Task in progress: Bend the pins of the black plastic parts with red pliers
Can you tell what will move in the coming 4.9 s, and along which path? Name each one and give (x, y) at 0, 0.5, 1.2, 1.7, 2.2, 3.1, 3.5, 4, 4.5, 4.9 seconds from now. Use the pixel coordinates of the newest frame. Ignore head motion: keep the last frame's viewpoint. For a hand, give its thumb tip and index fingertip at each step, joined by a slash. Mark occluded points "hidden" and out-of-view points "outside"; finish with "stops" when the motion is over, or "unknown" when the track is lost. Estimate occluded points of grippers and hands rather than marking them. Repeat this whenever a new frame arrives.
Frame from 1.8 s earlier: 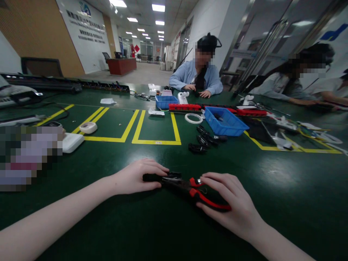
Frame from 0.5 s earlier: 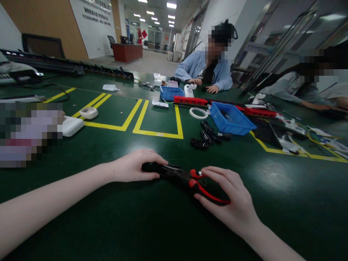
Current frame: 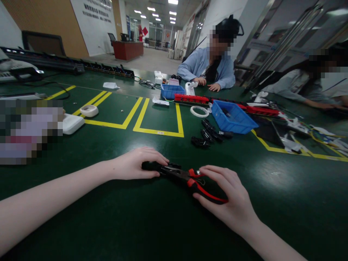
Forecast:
red-handled needle-nose pliers: (194, 181) (193, 180) (192, 185) (196, 180) (233, 158) (220, 157) (185, 153) (184, 157) stops
black plastic part with pins: (160, 168) (160, 169) (160, 169) (161, 168) (163, 168) (169, 166) (165, 173) stops
left hand: (157, 174)/(169, 166) (158, 175)/(170, 167) (158, 176)/(169, 168) (157, 174)/(170, 161) (160, 174)/(170, 159) (165, 169)/(170, 164) (164, 181)/(165, 172) (162, 180)/(165, 172) stops
right hand: (199, 189)/(200, 170) (199, 190)/(199, 171) (200, 192)/(198, 176) (201, 189)/(204, 170) (245, 160)/(222, 157) (200, 157)/(202, 155) (184, 156)/(182, 152) (183, 158)/(183, 157) (183, 159)/(183, 160) (184, 159)/(183, 160)

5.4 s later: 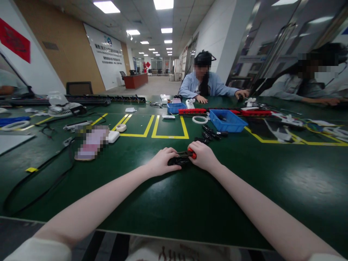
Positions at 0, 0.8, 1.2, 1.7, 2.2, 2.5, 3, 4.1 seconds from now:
red-handled needle-nose pliers: (191, 154) (189, 157) stops
left hand: (181, 168)/(181, 158) (180, 168)/(182, 161) (180, 169)/(181, 161) (183, 172)/(177, 166) (183, 173)/(177, 166) (182, 171)/(179, 164) (182, 170)/(179, 164) (181, 167)/(177, 162)

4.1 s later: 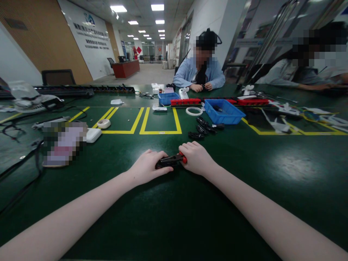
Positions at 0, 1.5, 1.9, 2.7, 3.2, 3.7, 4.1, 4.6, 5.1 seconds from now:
red-handled needle-nose pliers: (181, 158) (183, 157) (186, 152) (189, 153) (193, 152) (191, 148) (188, 146) stops
black plastic part with pins: (168, 165) (168, 165) (168, 165) (170, 166) (171, 167) (167, 163) (161, 157) (160, 155) (157, 154)
left hand: (172, 168)/(167, 162) (172, 168)/(169, 162) (170, 169)/(171, 161) (171, 169)/(175, 163) (169, 167)/(176, 163) (163, 159)/(166, 159) (160, 152)/(158, 156) (157, 151)/(158, 156) (162, 157)/(158, 159)
right hand: (182, 157)/(182, 156) (182, 159)/(182, 156) (180, 155)/(183, 149) (180, 157)/(184, 151) (196, 163)/(196, 145) (194, 152)/(194, 149) (190, 153)/(191, 139) stops

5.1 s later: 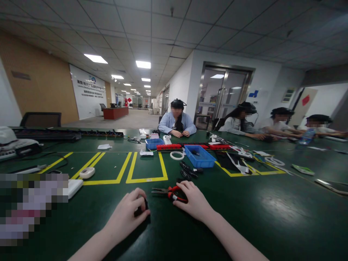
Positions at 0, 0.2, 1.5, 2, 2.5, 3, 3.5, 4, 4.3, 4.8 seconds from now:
red-handled needle-nose pliers: (172, 193) (172, 194) (168, 202) (165, 203) (161, 203) stops
black plastic part with pins: (142, 207) (141, 210) (143, 214) (143, 214) (136, 212) stops
left hand: (147, 210)/(142, 212) (147, 210)/(144, 213) (150, 216)/(148, 213) (151, 217)/(153, 202) (213, 223)/(229, 212) (203, 231)/(220, 214) (208, 226)/(214, 204) (202, 221)/(212, 199) (203, 220)/(210, 195) (198, 225)/(205, 217)
right hand: (174, 203)/(175, 184) (178, 209)/(177, 186) (180, 218)/(179, 187) (178, 220)/(175, 190) (163, 166)/(164, 165) (167, 158)/(166, 159) (173, 156)/(170, 158) (176, 153)/(169, 157) (177, 153)/(169, 157) (174, 153)/(169, 158)

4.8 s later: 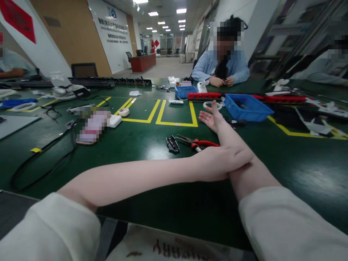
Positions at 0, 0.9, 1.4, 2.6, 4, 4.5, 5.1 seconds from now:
red-handled needle-nose pliers: (196, 144) (200, 144) (205, 143) (204, 143) (204, 143) (206, 143) (196, 143)
black plastic part with pins: (172, 144) (177, 142) (175, 137) (178, 137) (176, 139) (177, 138) (182, 134)
left hand: (236, 168)/(248, 163) (184, 153)/(187, 128) (182, 147)/(182, 133) (181, 148)/(182, 145) (181, 146)/(182, 143) (180, 141)/(183, 141) (211, 156)/(215, 142)
right hand: (215, 99)/(206, 106) (199, 154)/(202, 139) (206, 151)/(205, 140) (208, 154)/(205, 139) (211, 151)/(207, 139) (211, 151)/(208, 139) (198, 158)/(202, 133)

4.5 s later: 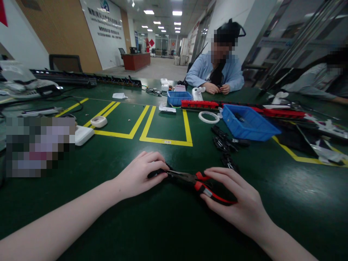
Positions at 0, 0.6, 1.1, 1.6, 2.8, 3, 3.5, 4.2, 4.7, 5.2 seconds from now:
red-handled needle-nose pliers: (201, 183) (186, 201) (154, 174) (131, 162) (132, 158) (123, 142) (121, 148) (137, 168) (138, 170) (137, 171)
black plastic part with pins: (160, 171) (166, 173) (166, 173) (165, 171) (165, 177) (164, 176) (164, 175) (160, 178) (160, 182) (160, 182)
left hand: (164, 173)/(169, 172) (211, 232)/(216, 189) (159, 178)/(174, 170) (134, 168)/(138, 159) (136, 162)/(138, 155) (120, 142)/(132, 143) (131, 153)/(129, 146) (136, 169)/(143, 160) (137, 169)/(144, 160) (135, 170)/(142, 163)
right hand: (207, 190)/(203, 173) (189, 217)/(197, 179) (185, 213)/(188, 185) (164, 196)/(169, 166) (170, 183)/(169, 173) (170, 183)/(169, 173) (169, 181)/(168, 172) (171, 184)/(168, 177) (169, 188)/(166, 177) (168, 190)/(166, 177)

